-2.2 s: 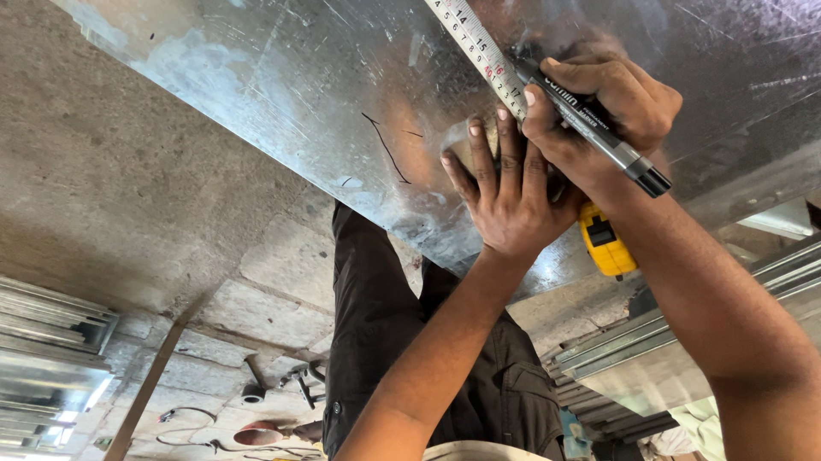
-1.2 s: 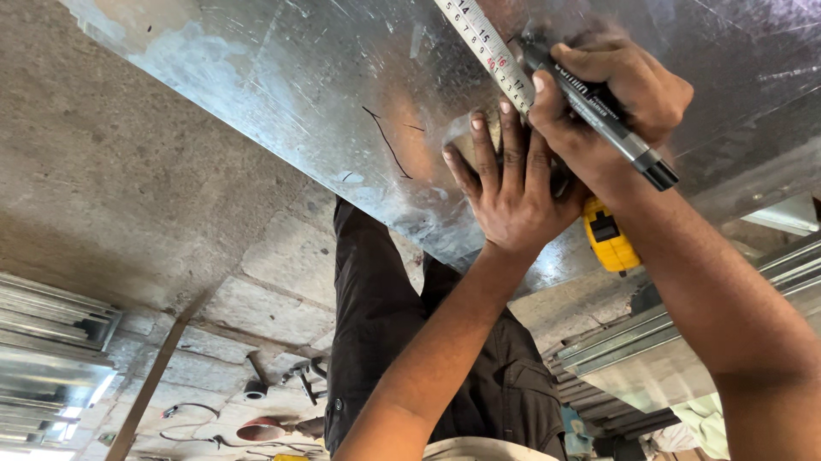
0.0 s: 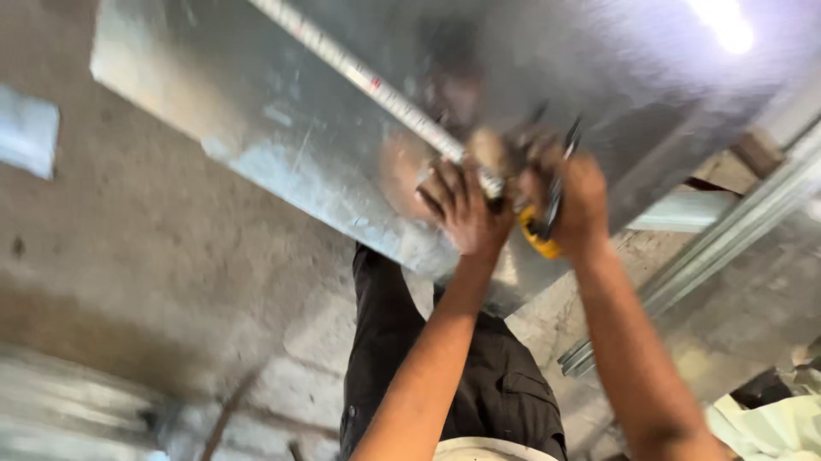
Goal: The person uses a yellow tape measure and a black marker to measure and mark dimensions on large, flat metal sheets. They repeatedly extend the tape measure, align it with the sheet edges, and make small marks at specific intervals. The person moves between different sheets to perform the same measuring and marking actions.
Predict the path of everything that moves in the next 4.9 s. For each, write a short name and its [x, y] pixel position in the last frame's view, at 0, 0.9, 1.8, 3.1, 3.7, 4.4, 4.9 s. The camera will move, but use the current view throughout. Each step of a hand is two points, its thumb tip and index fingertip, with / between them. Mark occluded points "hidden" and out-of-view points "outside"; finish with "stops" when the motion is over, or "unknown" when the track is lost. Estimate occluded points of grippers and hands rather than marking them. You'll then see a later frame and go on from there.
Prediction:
yellow tape measure: [539, 233] [358, 221] [442, 30] [454, 27] [457, 29] [407, 96] [505, 187]
black marker: [558, 179] [532, 295] [625, 232] [627, 226] [633, 229] [647, 241] [535, 186]
left hand: [510, 182]/[464, 156] [394, 194]/[405, 185] [423, 16]/[424, 10] [442, 2]/[453, 7] [447, 9]/[456, 11] [445, 140]/[435, 133] [471, 163]/[471, 156]
right hand: [528, 171]/[538, 156] [526, 274]/[550, 269] [622, 203]/[634, 208] [625, 198]/[633, 203] [636, 202]/[640, 207] [656, 213]/[661, 216] [493, 195]/[528, 141]

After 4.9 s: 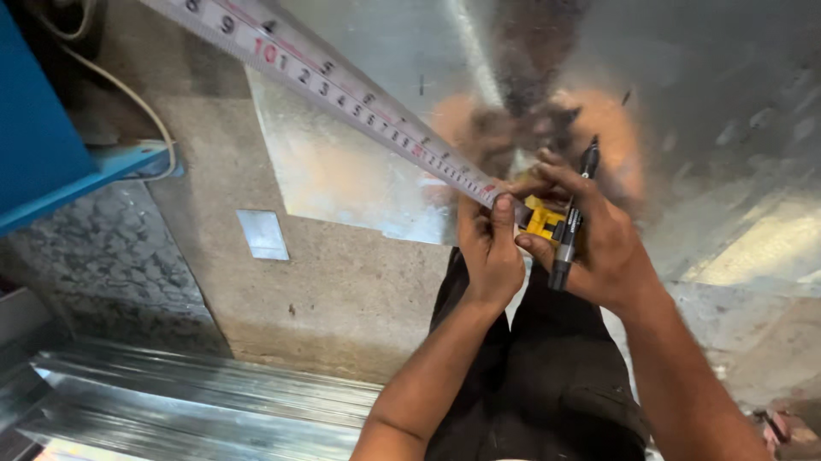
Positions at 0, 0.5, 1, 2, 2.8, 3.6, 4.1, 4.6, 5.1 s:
yellow tape measure: [544, 220] [545, 197] [614, 172] [695, 149] [694, 143] [691, 148] [680, 144] [679, 135] [570, 187]
black marker: [573, 218] [592, 210] [671, 210] [764, 195] [767, 179] [766, 177] [757, 169] [758, 161] [624, 226]
left hand: [501, 199]/[505, 187] [439, 149]/[437, 132] [460, 113]/[473, 138] [482, 93]/[490, 118] [477, 85]/[484, 121] [479, 93]/[439, 103] [482, 87]/[440, 95] [486, 87]/[441, 92] [496, 136]/[510, 128]
right hand: [517, 242]/[547, 165] [541, 219]/[555, 186] [598, 189]/[624, 185] [672, 170]/[718, 170] [690, 167]/[719, 164] [679, 168]/[718, 160] [671, 167]/[708, 153] [679, 161]/[708, 139] [558, 218]/[601, 200]

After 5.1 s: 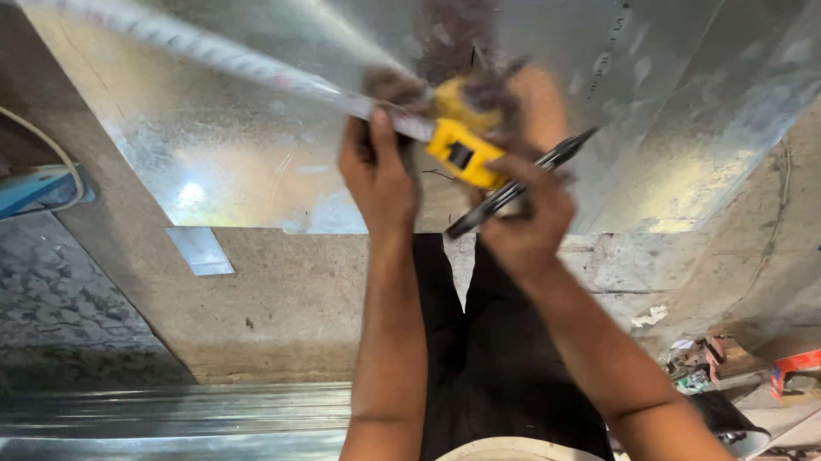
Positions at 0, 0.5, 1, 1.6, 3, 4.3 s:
yellow tape measure: [466, 154] [331, 117] [358, 47] [301, 65] [272, 275] [295, 288]
black marker: [521, 183] [748, 130] [745, 86] [736, 97] [575, 115] [574, 101]
left hand: [383, 114]/[398, 104] [331, 99]/[346, 67] [372, 36]/[387, 41] [389, 42]/[407, 45] [206, 257]/[220, 251] [248, 291]/[252, 281]
right hand: [462, 187]/[494, 162] [724, 94]/[767, 88] [706, 53]/[743, 58] [726, 50]/[757, 63] [534, 89]/[535, 65] [526, 69]/[528, 56]

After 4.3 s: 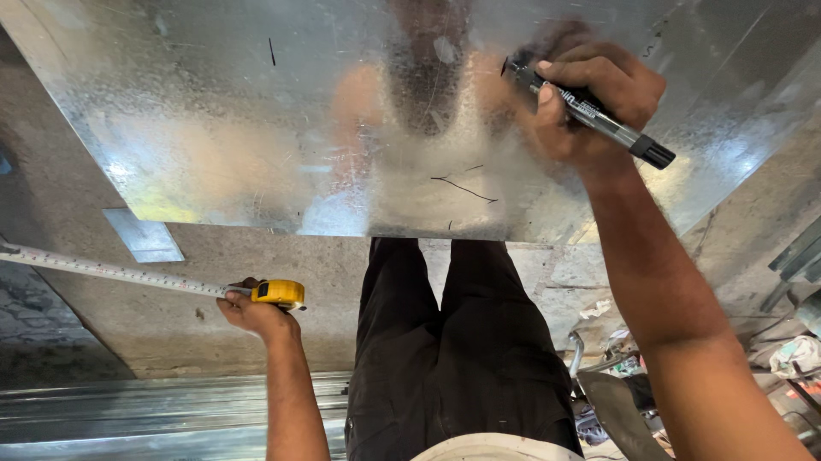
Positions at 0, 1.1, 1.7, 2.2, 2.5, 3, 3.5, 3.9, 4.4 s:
yellow tape measure: [278, 293] [299, 369] [313, 281] [337, 285] [336, 286] [261, 268] [169, 275] [87, 280] [137, 311]
black marker: [593, 115] [592, 252] [667, 283] [742, 300] [744, 307] [722, 316] [626, 280] [556, 264] [564, 265]
large shiny metal sheet: [417, 96] [417, 96] outside outside outside outside outside outside outside
left hand: [228, 296]/[232, 286] [278, 344]/[294, 332] [315, 229]/[293, 209] [359, 238]/[343, 237] [354, 238]/[341, 223] [271, 220]/[253, 198] [188, 211]/[161, 187] [104, 209]/[71, 189] [143, 243]/[121, 231]
right hand: [549, 82]/[551, 70] [567, 237]/[598, 231] [662, 240]/[713, 255] [763, 257]/[768, 261] [768, 249]/[770, 259] [775, 271]/[734, 277] [654, 250]/[637, 247] [567, 240]/[560, 245] [575, 237]/[567, 233]

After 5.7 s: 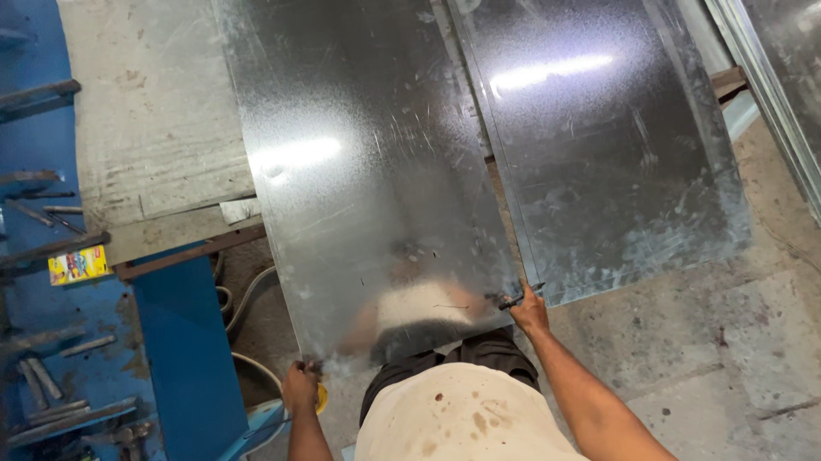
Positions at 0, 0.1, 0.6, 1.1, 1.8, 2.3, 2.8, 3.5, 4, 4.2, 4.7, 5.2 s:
yellow tape measure: [319, 397] [321, 396] [332, 405] [372, 390] [429, 370] [445, 262] [435, 287] [409, 292] [414, 316] [408, 317] [401, 331] [420, 344]
black marker: [518, 298] [520, 296] [515, 305] [526, 301] [573, 284] [563, 257] [544, 225] [577, 196] [608, 193] [607, 224] [610, 237] [623, 215]
large shiny metal sheet: [366, 147] [366, 144] [350, 125] [299, 95] [331, 157] stops
large shiny metal sheet: [597, 122] [597, 122] [597, 122] [597, 122] [597, 122] [508, 119] [486, 123] [456, 123] [454, 138] [439, 158] [447, 158] [434, 146]
left hand: [313, 358]/[306, 361] [313, 358]/[306, 361] [326, 366]/[315, 363] [305, 363]/[285, 363] [445, 383]/[425, 341] [457, 261]/[435, 256] [426, 254]/[423, 260] [402, 269]/[375, 282] [404, 295]/[379, 303] [402, 294]/[370, 303] [395, 301]/[384, 307] [422, 316]/[418, 316]
right hand: [500, 293]/[521, 270] [501, 293]/[521, 271] [496, 307]/[514, 275] [508, 303]/[520, 288] [560, 271]/[563, 275] [547, 248]/[555, 249] [528, 223]/[536, 213] [562, 196]/[576, 182] [592, 189]/[604, 184] [591, 228]/[601, 219] [592, 236]/[604, 224] [598, 208]/[622, 195]

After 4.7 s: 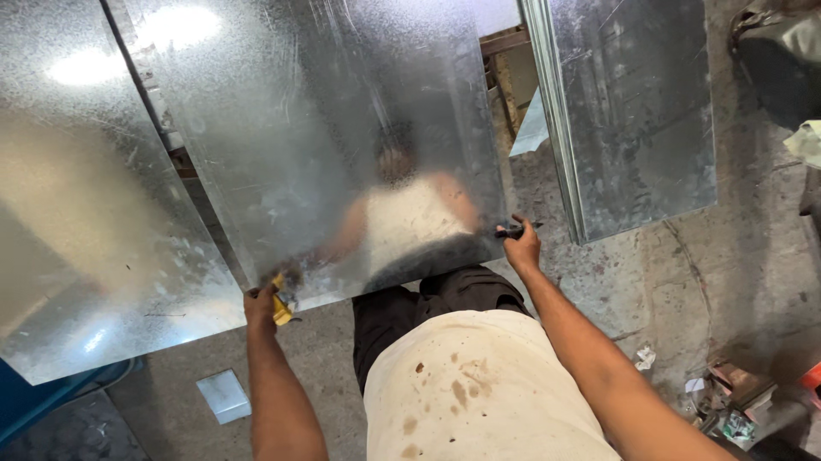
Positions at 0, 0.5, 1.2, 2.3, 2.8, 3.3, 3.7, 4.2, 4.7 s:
yellow tape measure: [281, 307] [301, 324] [337, 340] [347, 333] [340, 340] [334, 347] [296, 382] [348, 304] [360, 285]
black marker: [516, 230] [532, 211] [524, 207] [376, 242] [350, 260] [333, 269] [311, 280] [322, 274] [334, 266]
large shiny metal sheet: [327, 128] [310, 107] [270, 137] [170, 204] [164, 213] [150, 233] [106, 260] stops
left hand: [276, 274]/[264, 278] [308, 294]/[305, 291] [331, 309]/[311, 306] [303, 296]/[301, 299] [335, 320]/[312, 341] [330, 337]/[333, 349] [300, 378]/[286, 383] [343, 324]/[325, 303] [319, 293]/[322, 280]
right hand: [499, 228]/[513, 216] [510, 201]/[535, 190] [497, 200]/[526, 174] [358, 254]/[367, 249] [338, 276]/[337, 251] [325, 286]/[325, 269] [301, 300]/[298, 286] [310, 285]/[316, 297] [335, 291]/[323, 268]

